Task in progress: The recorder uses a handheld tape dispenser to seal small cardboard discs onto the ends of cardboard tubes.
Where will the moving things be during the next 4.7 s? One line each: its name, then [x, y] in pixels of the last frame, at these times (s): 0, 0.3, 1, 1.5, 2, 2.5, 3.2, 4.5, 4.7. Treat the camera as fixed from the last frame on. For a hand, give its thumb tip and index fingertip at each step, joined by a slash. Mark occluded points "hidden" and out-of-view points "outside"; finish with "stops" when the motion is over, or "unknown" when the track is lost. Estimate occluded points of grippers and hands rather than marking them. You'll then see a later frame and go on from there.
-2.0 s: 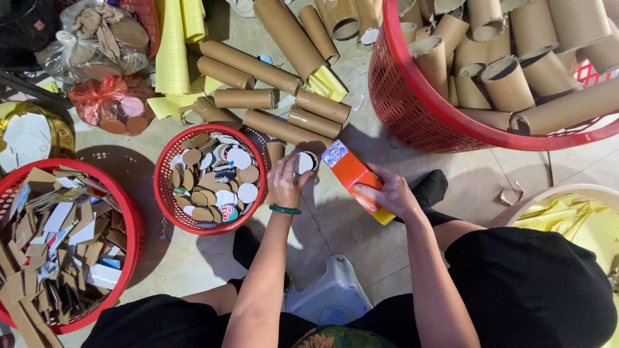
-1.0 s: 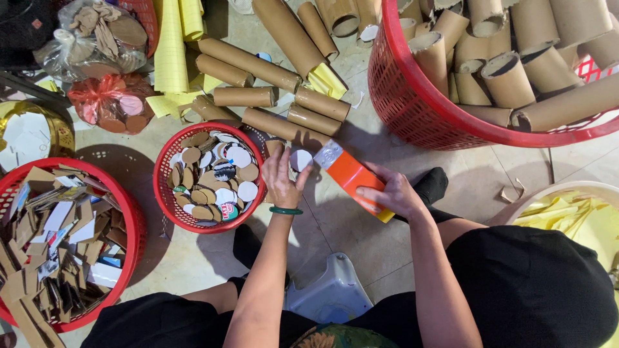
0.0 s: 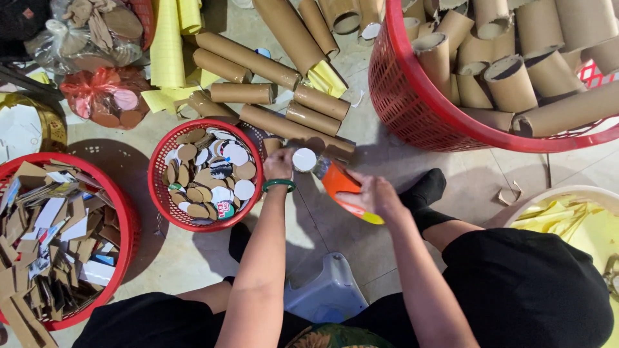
orange tape dispenser: [344, 188] [343, 189] [350, 174] [348, 175] [371, 183] [347, 187] [355, 176] [357, 148] [356, 136]
brown cardboard tube: [305, 167] [306, 169] hidden hidden [306, 169] [309, 170] [294, 157] [266, 134] [266, 134]
white cardboard disc: [304, 159] [305, 161] hidden hidden [306, 161] [308, 162] [294, 147] hidden hidden
left hand: [291, 149]/[287, 151] [318, 170]/[298, 146] [306, 144]/[312, 149] [297, 143]/[316, 146] [277, 145]/[276, 147] [324, 165]/[301, 146] [314, 151]/[288, 141] [343, 78]/[332, 59] [332, 70]/[329, 50]
right hand: [337, 198]/[352, 170] [334, 200]/[343, 172] [362, 192]/[357, 161] [360, 192]/[353, 164] [376, 198]/[373, 166] [340, 196]/[344, 170] [353, 184]/[360, 159] [359, 159]/[368, 138] [360, 152]/[369, 127]

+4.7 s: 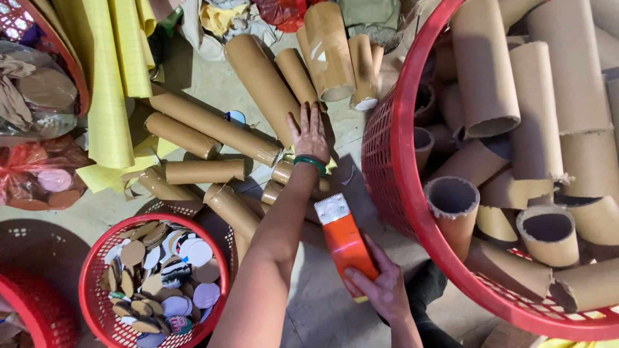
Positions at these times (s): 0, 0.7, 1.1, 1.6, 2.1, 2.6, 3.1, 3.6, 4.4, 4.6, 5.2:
orange tape dispenser: [346, 246] [355, 225] [405, 203] [361, 265] [356, 285] [349, 290] [358, 295] [354, 298] [338, 314] [370, 324] [337, 305]
short brown cardboard tube: [298, 78] [296, 92] [269, 181] [292, 258] [300, 265] [303, 275] [303, 275] [304, 269] [297, 255] [296, 251] [296, 258]
left hand: [321, 137]/[318, 112] [329, 141]/[311, 116] [287, 184]/[258, 160] [299, 259]/[285, 233] [310, 263]/[290, 224] [215, 256]/[206, 238] [303, 253]/[275, 229] [305, 261]/[291, 230] [300, 242]/[306, 243] [280, 223]/[281, 227] [293, 246]/[291, 233]
right hand: [350, 271]/[362, 234] [360, 258]/[372, 214] [410, 228]/[422, 201] [364, 290]/[378, 252] [356, 310]/[374, 270] [351, 313]/[366, 273] [360, 319]/[376, 278] [355, 324]/[371, 283] [348, 347]/[353, 294] outside/[376, 302] [330, 323]/[339, 284]

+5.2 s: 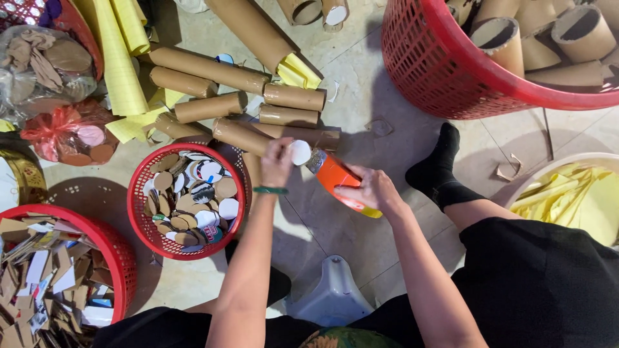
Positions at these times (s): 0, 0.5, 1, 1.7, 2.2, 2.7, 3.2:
orange tape dispenser: [340, 180] [353, 180] [345, 171] [340, 166] [352, 165] [356, 133] [336, 94]
short brown cardboard tube: [299, 159] [296, 155] [299, 144] [298, 144] [277, 130] [260, 114] [260, 114]
white cardboard disc: [300, 152] [296, 149] [299, 137] [301, 139] [278, 122] hidden hidden
pale blue plastic stool: [331, 295] [331, 295] [331, 295] [331, 295] [331, 295] [345, 253] [356, 222]
left hand: [294, 149]/[291, 140] [294, 164]/[304, 123] [300, 141]/[305, 136] [281, 121]/[281, 121] [289, 119]/[275, 109] [344, 236]/[349, 233] [344, 188]/[346, 185]
right hand: [335, 192]/[340, 165] [347, 191]/[357, 160] [359, 191]/[351, 154] [335, 175]/[338, 149] [333, 191]/[341, 149] [353, 142]/[364, 119] [333, 105]/[340, 87]

